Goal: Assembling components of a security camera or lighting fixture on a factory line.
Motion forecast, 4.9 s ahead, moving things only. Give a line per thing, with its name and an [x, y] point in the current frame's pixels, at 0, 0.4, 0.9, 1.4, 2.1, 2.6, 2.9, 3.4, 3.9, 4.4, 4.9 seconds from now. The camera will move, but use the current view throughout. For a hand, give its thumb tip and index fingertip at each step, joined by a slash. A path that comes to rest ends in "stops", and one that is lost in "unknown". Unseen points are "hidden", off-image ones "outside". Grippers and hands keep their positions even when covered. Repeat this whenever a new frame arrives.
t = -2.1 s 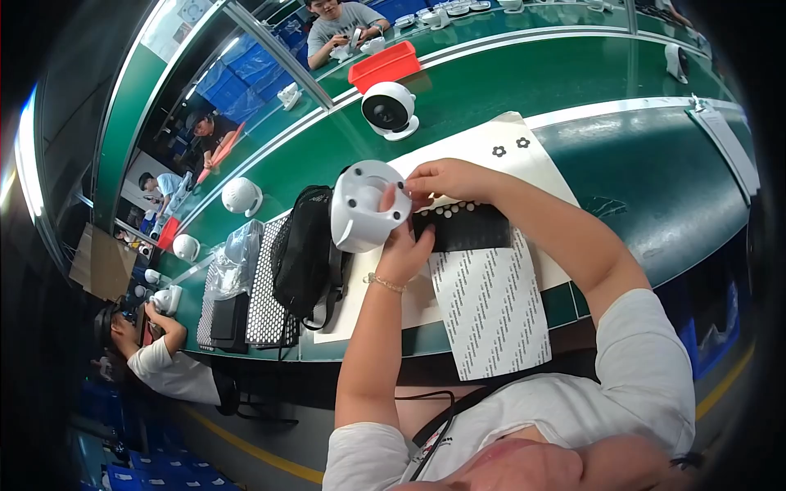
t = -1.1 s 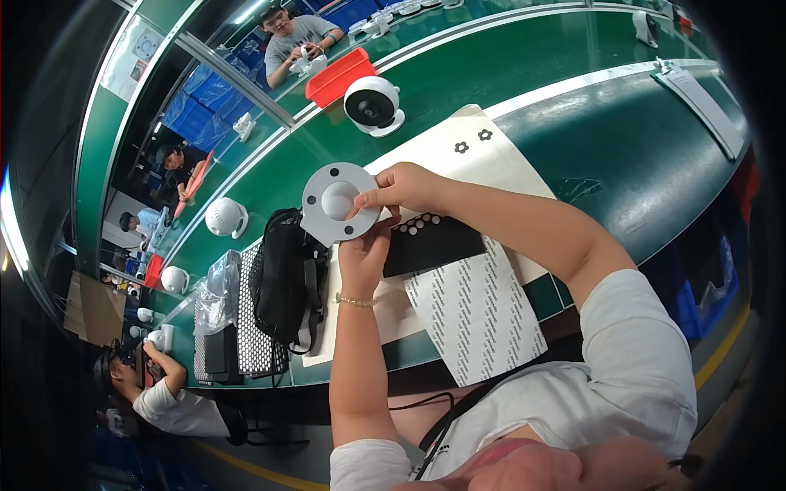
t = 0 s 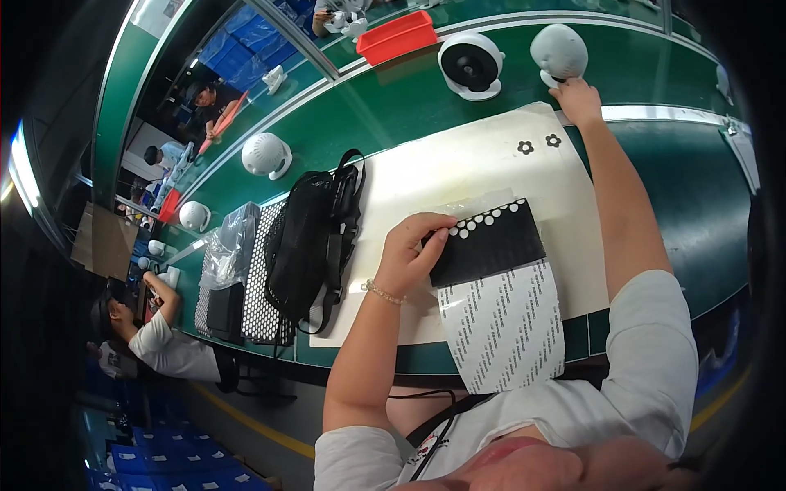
white mini desk fan: [559, 54] [613, 91] stops
left hand: [443, 231]/[451, 221] [427, 220]/[431, 200] [400, 212]/[408, 211] [401, 210]/[407, 209] [410, 207]/[413, 203] [396, 210]/[400, 210] [398, 212]/[402, 210] [402, 208]/[401, 210] [395, 210]/[402, 212] [398, 212]/[410, 213] [394, 212]/[404, 217]
right hand: [556, 92]/[563, 89] [550, 94]/[542, 77] unknown

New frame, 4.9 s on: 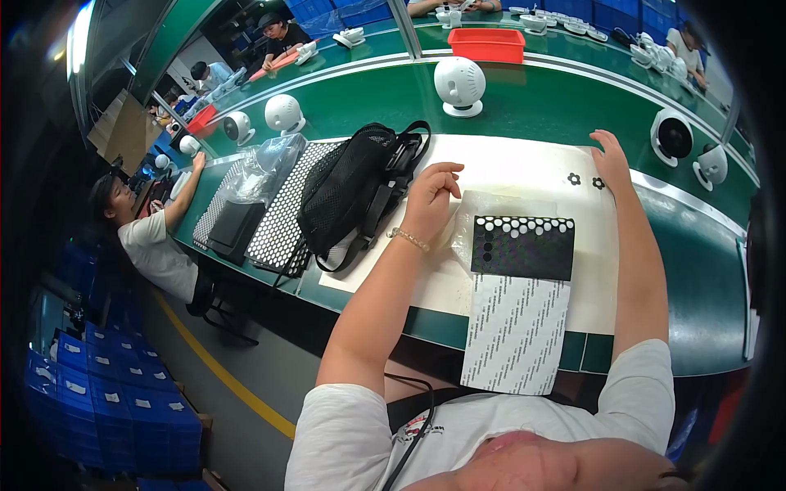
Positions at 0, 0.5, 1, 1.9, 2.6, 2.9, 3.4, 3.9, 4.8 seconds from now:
white mini desk fan: [459, 86] [459, 86] [459, 86] [459, 86] [459, 86] [571, 90] [561, 98] [472, 162] [457, 177]
left hand: [448, 189]/[455, 196] [450, 190]/[461, 196] [449, 192]/[463, 197] [454, 191]/[461, 197] [455, 195]/[466, 202] [467, 208]/[476, 208] [464, 192]/[471, 188] [460, 194]/[480, 165] [491, 227]/[483, 178]

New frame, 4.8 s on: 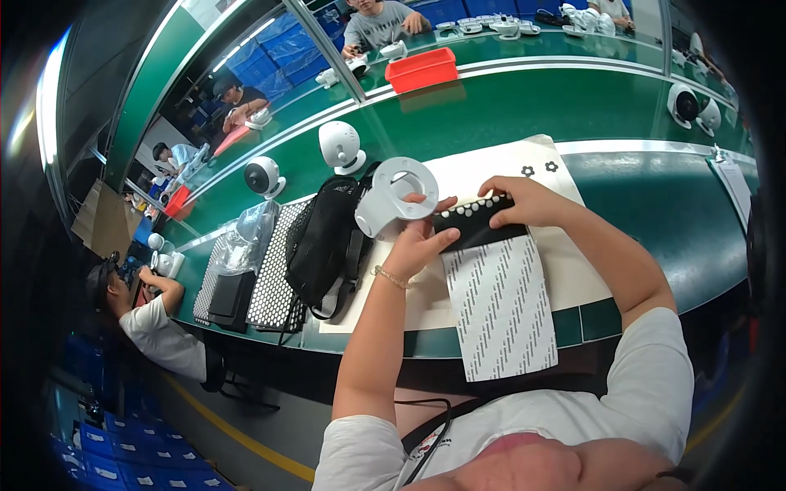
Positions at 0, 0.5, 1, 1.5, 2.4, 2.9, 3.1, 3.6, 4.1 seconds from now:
white mini desk fan: [395, 196] [398, 193] [401, 190] [396, 196] [395, 198] [391, 200] [389, 201] [384, 203] [366, 208]
left hand: [455, 234]/[437, 195] [443, 221]/[420, 189] [439, 217]/[416, 188] [436, 217]/[414, 189] stops
right hand: [498, 227]/[485, 196] [498, 210]/[484, 180] [490, 196]/[488, 184] [501, 192]/[494, 163] [503, 182]/[495, 159] [505, 193]/[487, 161] [507, 192]/[488, 165] [469, 199]/[455, 158] [467, 207]/[450, 171]

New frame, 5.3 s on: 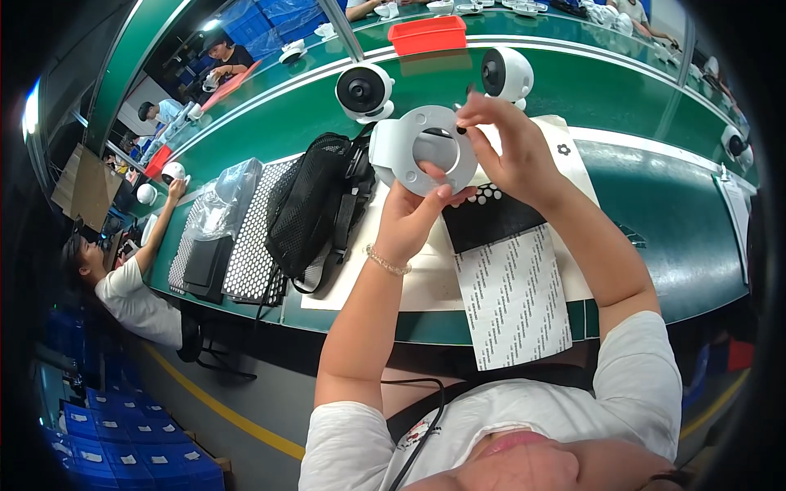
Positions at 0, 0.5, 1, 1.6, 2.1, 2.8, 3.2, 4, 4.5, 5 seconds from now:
white mini desk fan: [422, 151] [451, 156] [462, 162] [439, 185] [464, 205] [467, 166] [452, 179] [444, 179] [420, 191] [409, 202]
left hand: [448, 187]/[441, 173] [459, 200]/[454, 182] [462, 202]/[459, 186] [458, 193]/[452, 162] [454, 191]/[447, 163] [448, 181]/[436, 162] [435, 178]/[423, 161] [434, 174]/[422, 159] [436, 189]/[421, 154] [439, 195]/[427, 158]
right hand: [473, 140]/[465, 91] [474, 132]/[484, 70] [474, 135]/[464, 90] [441, 177]/[442, 177] [446, 206]/[434, 172] [490, 195]/[483, 176] [473, 196]/[463, 180] [467, 203]/[462, 198] [453, 164]/[453, 158] [465, 181]/[451, 170]

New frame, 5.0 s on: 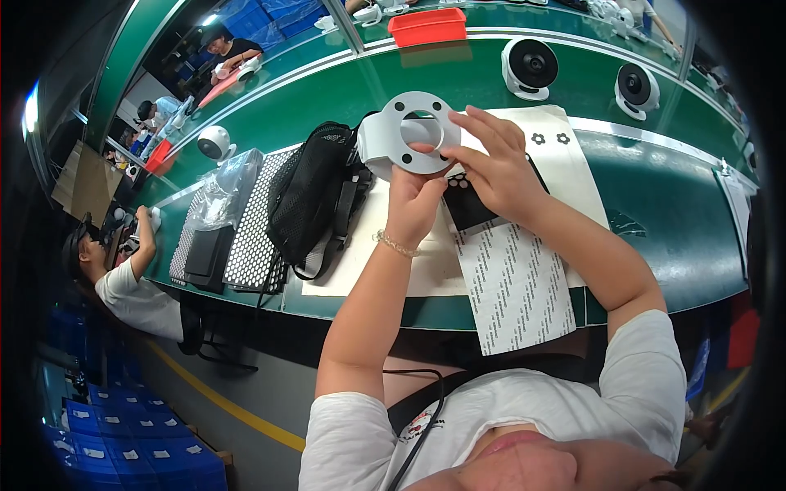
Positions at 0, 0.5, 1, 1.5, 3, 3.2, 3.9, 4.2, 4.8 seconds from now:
white mini desk fan: [409, 135] [417, 119] [479, 34] [617, 70] stops
white mini desk fan: [529, 68] [529, 68] [529, 68] [529, 68] [439, 131] [427, 136] [399, 146] [390, 144] [381, 142]
black adhesive pad sheet with white backing: [508, 253] [508, 253] [507, 242] [505, 238] [515, 248] [515, 248] [507, 234] stops
left hand: [441, 179]/[428, 143] [449, 185]/[442, 148] [470, 203]/[474, 173] [458, 207]/[456, 172] [438, 190]/[443, 166] [452, 187]/[454, 149] [462, 202]/[447, 145] [455, 183]/[422, 138] [438, 168]/[411, 137]
right hand: [466, 166]/[452, 155] [452, 125]/[444, 123] [475, 97]/[474, 93] [570, 107]/[567, 105] [472, 122]/[461, 89] [436, 121]/[427, 90] [506, 173]/[497, 146] [510, 152]/[511, 150] [509, 153]/[508, 141]

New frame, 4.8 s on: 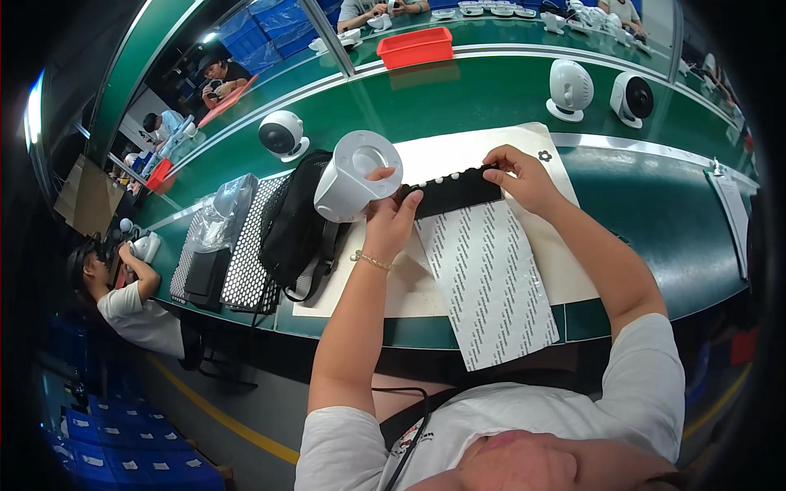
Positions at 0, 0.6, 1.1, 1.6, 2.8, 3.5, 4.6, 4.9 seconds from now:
white mini desk fan: [359, 176] [362, 176] [367, 177] [366, 170] [411, 170] [418, 174] [408, 176] [405, 176]
black adhesive pad sheet with white backing: [479, 253] [480, 264] [482, 264] [481, 272] stops
left hand: [419, 195]/[391, 167] [421, 194]/[394, 167] [427, 202]/[400, 173] [423, 203]/[403, 174] [435, 217]/[428, 194] [444, 222]/[442, 202] stops
right hand: [488, 176]/[486, 165] [484, 187]/[480, 172] [421, 191]/[399, 150] [442, 150]/[454, 87] [444, 156]/[444, 112] [433, 151]/[429, 113] [434, 168]/[418, 137] [426, 181]/[413, 147]

